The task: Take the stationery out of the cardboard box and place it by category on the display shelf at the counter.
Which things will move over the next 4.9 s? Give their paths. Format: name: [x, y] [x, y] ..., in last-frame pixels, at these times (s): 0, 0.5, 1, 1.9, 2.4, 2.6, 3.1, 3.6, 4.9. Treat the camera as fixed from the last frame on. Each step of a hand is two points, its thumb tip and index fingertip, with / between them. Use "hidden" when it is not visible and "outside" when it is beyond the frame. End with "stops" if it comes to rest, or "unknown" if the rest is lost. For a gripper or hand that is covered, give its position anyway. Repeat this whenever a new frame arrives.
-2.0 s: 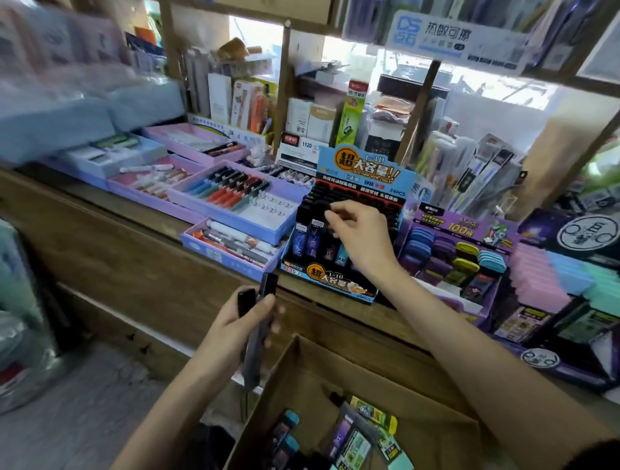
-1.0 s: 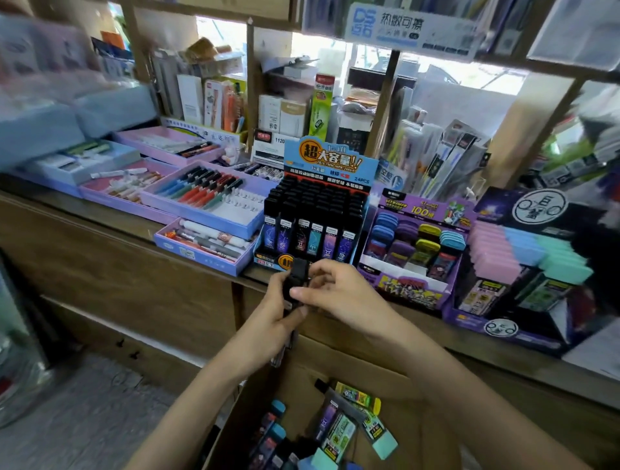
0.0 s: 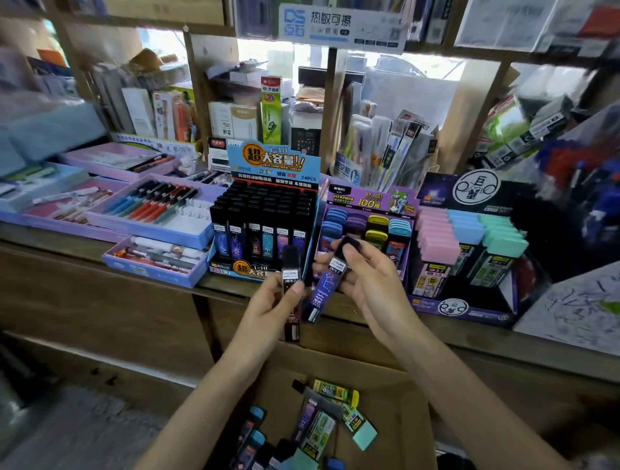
purple lead case with black cap: [329, 279] [269, 228] [252, 236] [250, 242] stops
black lead case with red artwork: [292, 294] [220, 296] [204, 300] [262, 243] stops
wide lead case with mint cap: [316, 439] [316, 439] [316, 439] [316, 439] [316, 439] [316, 439] [316, 439] [316, 439] [332, 440]
lead case with blue cap and cartoon label: [247, 429] [247, 429] [247, 429] [247, 429] [247, 429] [247, 429] [247, 429] [247, 429] [267, 407]
left hand: [302, 284]/[308, 282] [227, 292]/[233, 290] [210, 294]/[214, 297] [255, 263]/[252, 248] [242, 285]/[236, 253] [240, 286]/[235, 253] [251, 342]/[250, 318] [282, 459]/[246, 417] [275, 412]/[271, 408]
right hand: [344, 247]/[328, 243] [276, 201]/[277, 194] [250, 214]/[253, 204] [267, 212]/[265, 210] [266, 217]/[268, 207] [271, 223]/[275, 215] [287, 274]/[288, 270] [350, 432]/[349, 407] [331, 429]/[329, 424]

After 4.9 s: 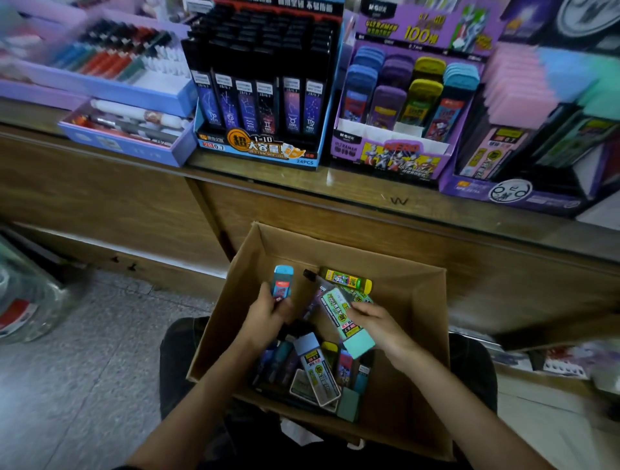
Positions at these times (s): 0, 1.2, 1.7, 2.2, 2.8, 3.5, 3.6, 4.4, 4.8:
wide lead case with mint cap: [345, 321] [423, 224] outside [606, 135] [600, 133] stops
lead case with blue cap and cartoon label: [281, 293] [355, 210] [386, 181] [397, 180] [427, 167] [447, 68] [477, 51] [501, 71] [501, 71]
lead case with blue cap and cartoon label: hidden [361, 273] [386, 237] [390, 236] [401, 230] [300, 200] [298, 199] [347, 190] [415, 166]
left hand: [289, 297]/[285, 293] [357, 214]/[368, 207] [384, 175]/[396, 169] [394, 175]/[402, 166] [419, 171]/[421, 148] [309, 154]/[319, 152] [306, 153]/[318, 152] [368, 142]/[367, 126] [429, 156]/[422, 137]
right hand: [345, 312]/[342, 307] [454, 201]/[447, 196] outside outside/[619, 97] [598, 78]/[581, 81] [451, 43]/[458, 34] [475, 28]/[479, 16] [442, 70]/[444, 71] [453, 106]/[448, 101]

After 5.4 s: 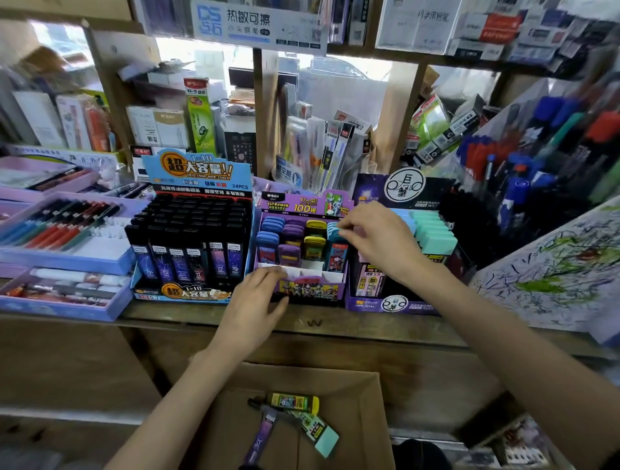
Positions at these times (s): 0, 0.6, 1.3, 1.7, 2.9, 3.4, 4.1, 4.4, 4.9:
teal lead case with black cap: hidden outside outside outside [280, 465] [244, 392] [212, 257] [212, 263] [212, 264]
teal lead case with black cap: hidden outside outside outside [256, 442] [232, 376] [143, 351] [139, 355] [155, 342]
dark blue lead case with black cap: hidden outside outside outside [243, 437] [202, 387] [108, 366] [103, 369] [114, 358]
left hand: [288, 292]/[288, 266] [239, 394]/[247, 373] outside outside [270, 431]/[278, 428] [249, 390]/[255, 376] [151, 348]/[166, 360] [148, 349]/[165, 358] [160, 337]/[180, 333]
right hand: [339, 230]/[339, 224] [329, 301]/[327, 288] outside outside [272, 418]/[276, 410] [263, 349]/[259, 353] [214, 233]/[217, 219] [213, 236]/[217, 224] [181, 263]/[192, 283]

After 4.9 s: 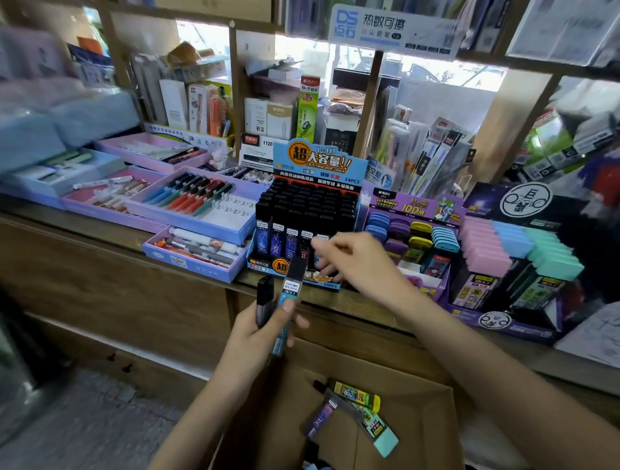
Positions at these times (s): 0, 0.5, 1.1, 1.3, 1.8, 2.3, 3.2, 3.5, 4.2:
teal lead case with black cap: [288, 305] [352, 235] [337, 250] stops
dark blue lead case with black cap: [264, 310] [281, 295] [276, 308] [281, 304] [280, 260] [261, 233] [260, 239] stops
left hand: [292, 302]/[300, 303] [292, 286]/[297, 305] [283, 297]/[286, 291] [292, 299]/[291, 293] [278, 280]/[273, 260] [236, 278]/[227, 253] [235, 276]/[227, 252] [244, 297]/[242, 283] outside/[314, 468]
right hand: [312, 241]/[314, 260] [365, 214]/[369, 207] [344, 234]/[343, 227] [341, 232]/[349, 240] [283, 235]/[289, 239] [261, 209]/[263, 202] [257, 215]/[278, 232] [286, 255]/[292, 249] outside

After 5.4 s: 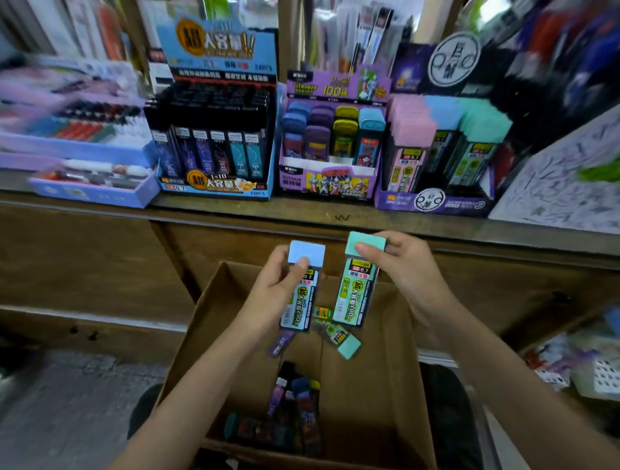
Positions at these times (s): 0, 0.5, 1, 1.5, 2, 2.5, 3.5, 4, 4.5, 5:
wide lead case with light blue cap: [301, 286] [343, 183] [368, 191] [402, 170] [474, 92] [449, 126] [442, 143] stops
wide lead case with mint cap: [356, 279] [493, 140] [486, 148] [485, 155] stops
yellow-green lead case: [321, 313] [321, 313] [321, 313] [321, 313] [321, 313] [321, 313] [321, 313] [321, 313] [321, 313] [304, 316]
pink-purple lead case with black cap: [282, 342] [282, 342] [282, 342] [282, 342] [282, 342] [282, 342] [282, 342] [285, 334] [288, 327] [270, 333]
left hand: [305, 259]/[309, 256] [338, 163]/[343, 157] [361, 174]/[365, 164] [394, 146]/[400, 136] [471, 69]/[475, 46] [415, 147]/[422, 111] [414, 136]/[418, 99] [319, 307]/[322, 294] [291, 339]/[284, 324] [268, 347]/[270, 346]
right hand: [356, 245]/[357, 244] [496, 107]/[510, 93] [485, 131]/[493, 120] [489, 117]/[486, 94] [478, 57]/[474, 52] [454, 102]/[449, 95] [465, 110]/[465, 90] [373, 295]/[369, 292] [320, 327]/[340, 307] [306, 329]/[315, 319]

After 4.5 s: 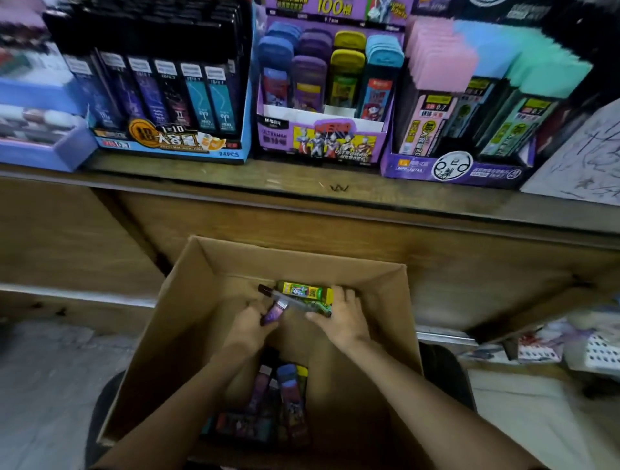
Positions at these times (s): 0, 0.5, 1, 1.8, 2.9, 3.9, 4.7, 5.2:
wide lead case with mint cap: [320, 309] [320, 309] [320, 309] [309, 336] [548, 78] [534, 117] [585, 90] [585, 90]
yellow-green lead case: [306, 292] [289, 300] [291, 312] [228, 342] [295, 216] [348, 228] [304, 145] [404, 22]
pink-purple lead case with black cap: [273, 312] [251, 321] [260, 314] [210, 317] hidden hidden hidden hidden
translucent teal lead case with black cap: [285, 298] [276, 301] [277, 307] [216, 310] [290, 177] [334, 209] [278, 202] [213, 169]
left hand: [276, 326]/[269, 309] [250, 337]/[252, 335] [280, 290]/[279, 300] [239, 305]/[243, 312] [323, 173]/[322, 194] [368, 183]/[358, 215] [314, 102]/[310, 147] [223, 136]/[239, 154]
right hand: [308, 313]/[331, 290] [293, 315]/[304, 303] [295, 326]/[296, 310] [309, 350]/[323, 333] [561, 61]/[587, 25] [536, 103]/[557, 68] [322, 179]/[322, 184] [414, 19]/[411, 4]

